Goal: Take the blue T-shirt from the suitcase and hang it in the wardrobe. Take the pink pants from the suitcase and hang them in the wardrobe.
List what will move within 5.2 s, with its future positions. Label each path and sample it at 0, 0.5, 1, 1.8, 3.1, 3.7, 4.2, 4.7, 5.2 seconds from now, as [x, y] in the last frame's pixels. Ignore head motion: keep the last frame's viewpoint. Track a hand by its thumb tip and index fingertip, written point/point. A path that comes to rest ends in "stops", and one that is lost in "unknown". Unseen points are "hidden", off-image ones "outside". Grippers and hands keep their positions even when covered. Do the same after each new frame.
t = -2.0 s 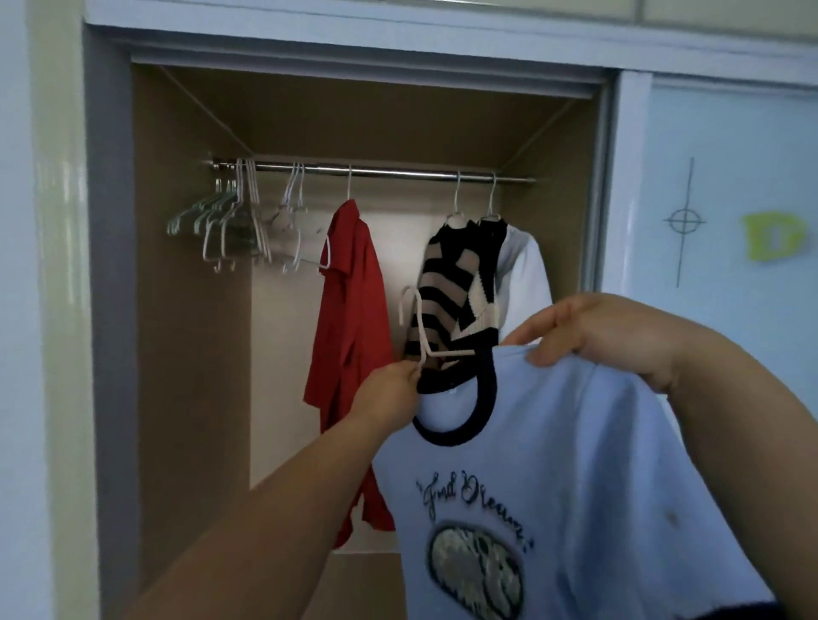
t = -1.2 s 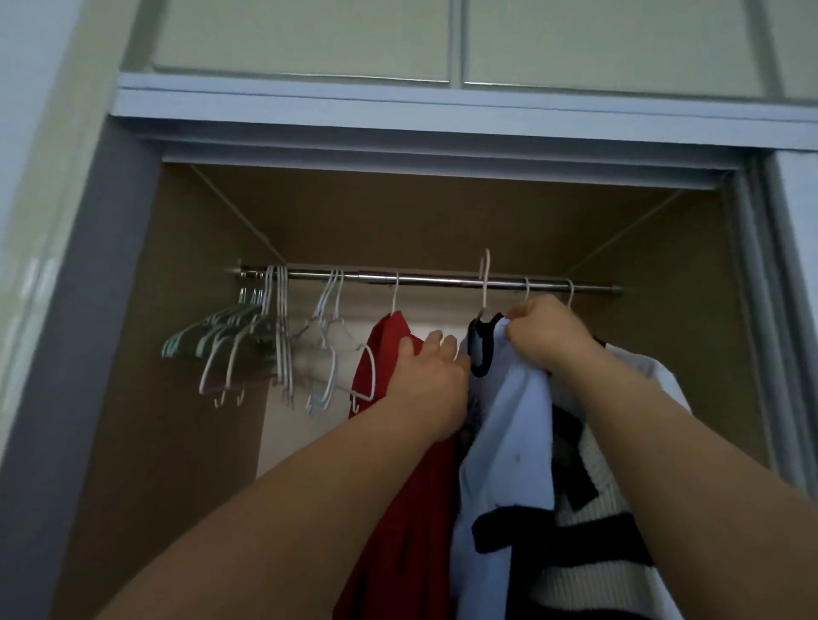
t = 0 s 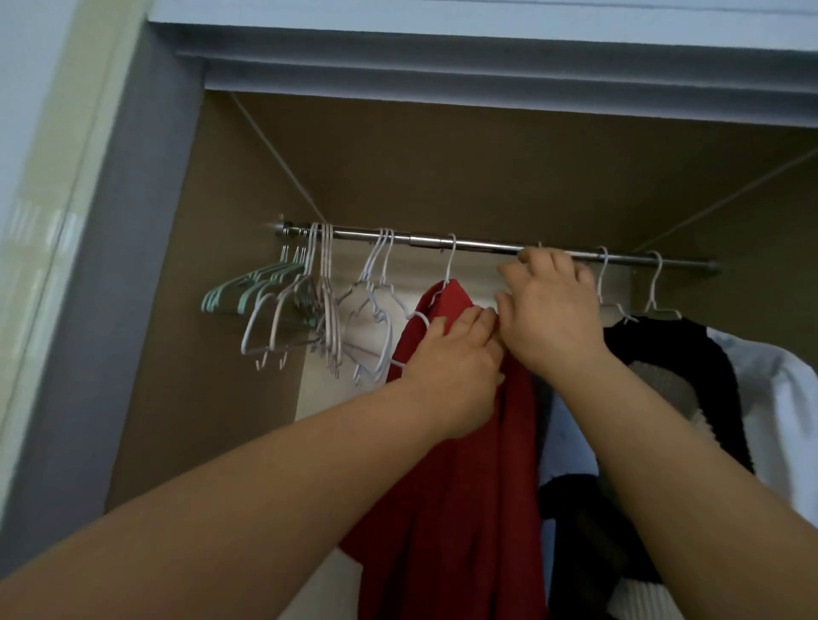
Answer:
left hand: [501, 370]/[507, 317] outside unknown
right hand: [500, 292]/[507, 271] outside unknown

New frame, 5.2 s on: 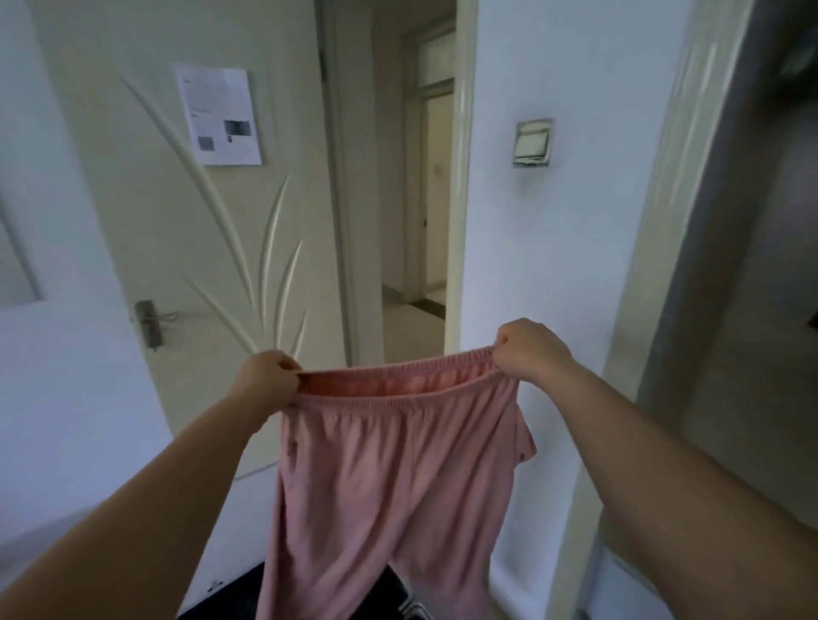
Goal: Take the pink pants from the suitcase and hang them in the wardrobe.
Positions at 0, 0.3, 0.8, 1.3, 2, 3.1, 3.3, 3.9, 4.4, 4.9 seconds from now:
pink pants: [396, 492] [530, 480] outside outside outside outside outside outside outside outside
left hand: [292, 380]/[301, 377] [416, 349]/[438, 340] [760, 289]/[752, 310] outside outside outside outside outside outside outside
right hand: [506, 354]/[497, 362] [658, 339]/[642, 346] outside outside outside outside outside outside outside outside

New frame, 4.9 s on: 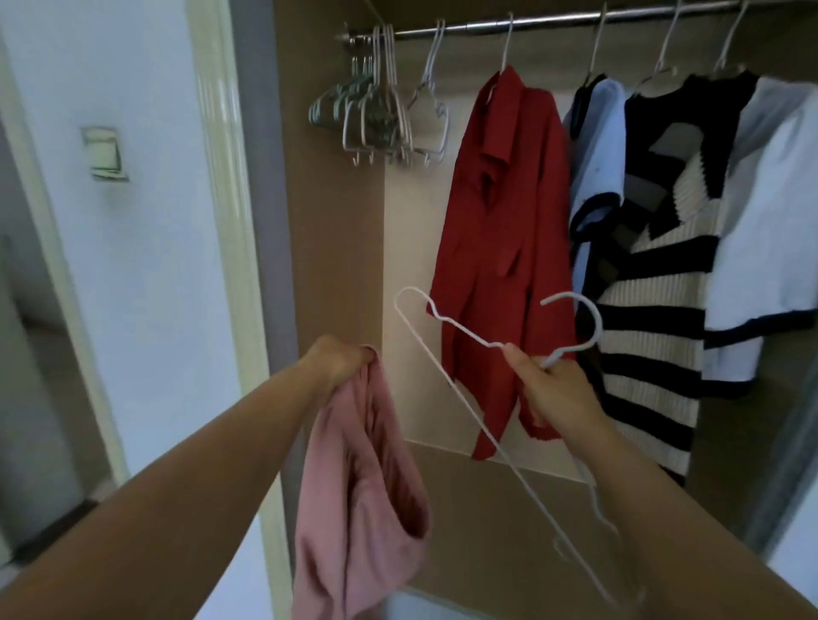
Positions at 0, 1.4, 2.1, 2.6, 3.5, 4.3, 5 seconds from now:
pink pants: [358, 499] [287, 548] [200, 502] [196, 487] [318, 492] [390, 450] [361, 481]
white hanger: [518, 403] [407, 409] [307, 311] [185, 310] [282, 307] [396, 252] [365, 292]
left hand: [374, 354]/[368, 364] [389, 303]/[382, 309] [277, 247]/[266, 277] [177, 259]/[179, 277] [283, 274]/[262, 309] [196, 314]/[218, 332] [341, 258]/[331, 275]
right hand: [507, 344]/[535, 388] [440, 304]/[460, 309] [323, 448]/[353, 387] [423, 442]/[416, 436] [364, 236]/[377, 266] [478, 253]/[486, 280] [446, 291]/[446, 315]

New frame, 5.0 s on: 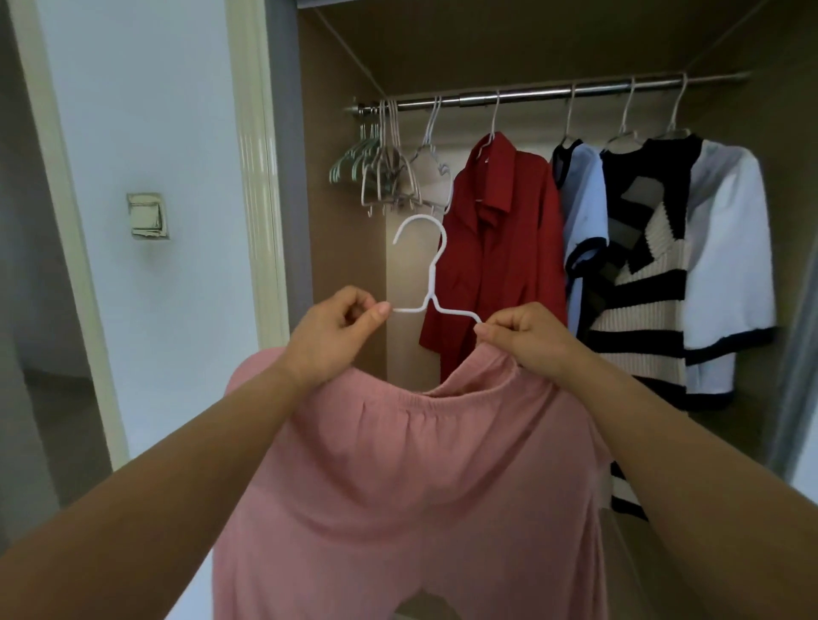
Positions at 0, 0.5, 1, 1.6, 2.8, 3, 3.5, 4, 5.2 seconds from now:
pink pants: [415, 492] [452, 486] [425, 484] [389, 478] [386, 455] [393, 457] [443, 455] [466, 445] [530, 362]
white hanger: [431, 332] [464, 334] [439, 323] [397, 312] [376, 299] [384, 301] [395, 306] [432, 286] [472, 212]
left hand: [388, 304]/[377, 318] [329, 322]/[339, 342] [364, 318]/[358, 341] [326, 323]/[333, 332] [307, 307]/[315, 323] [315, 308]/[318, 328] [314, 308]/[323, 323] [357, 318]/[367, 324] [468, 258]/[475, 230]
right hand: [472, 326]/[474, 347] [508, 329]/[524, 354] [483, 321]/[520, 351] [611, 295]/[621, 329] [512, 299]/[519, 323] [499, 293]/[520, 333] [515, 301]/[542, 316] [552, 279]/[567, 299] [553, 221]/[536, 211]

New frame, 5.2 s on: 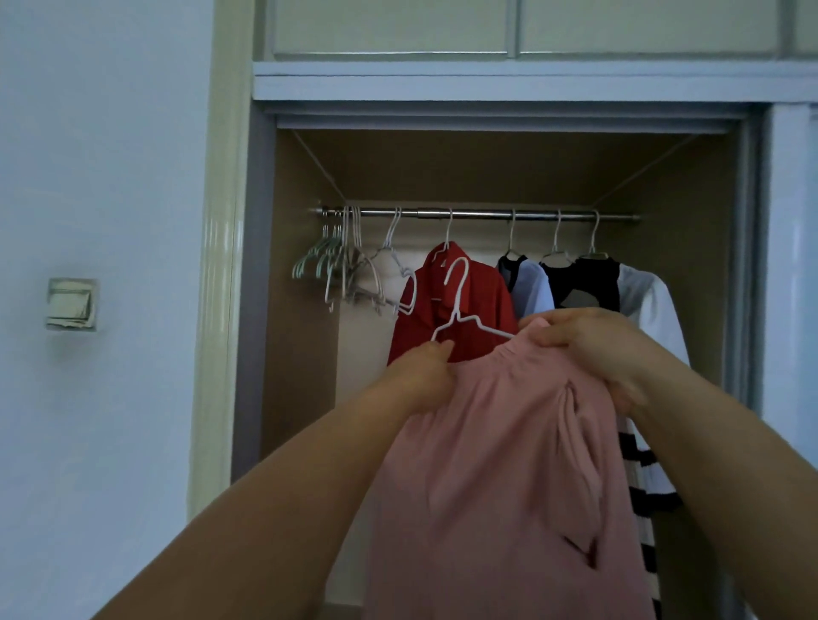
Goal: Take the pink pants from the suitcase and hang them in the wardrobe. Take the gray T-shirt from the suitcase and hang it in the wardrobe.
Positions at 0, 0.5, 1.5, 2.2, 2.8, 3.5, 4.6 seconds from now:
pink pants: [511, 479] [474, 379] [436, 354] [422, 412] stops
white hanger: [460, 332] [453, 268] [429, 254] [423, 246] stops
left hand: [444, 368]/[448, 338] [433, 313]/[436, 283] [424, 300]/[425, 280] [261, 514]/[251, 467] unknown
right hand: [534, 343]/[515, 331] [485, 267]/[480, 260] [447, 257]/[451, 254] [302, 452]/[300, 438] outside unknown

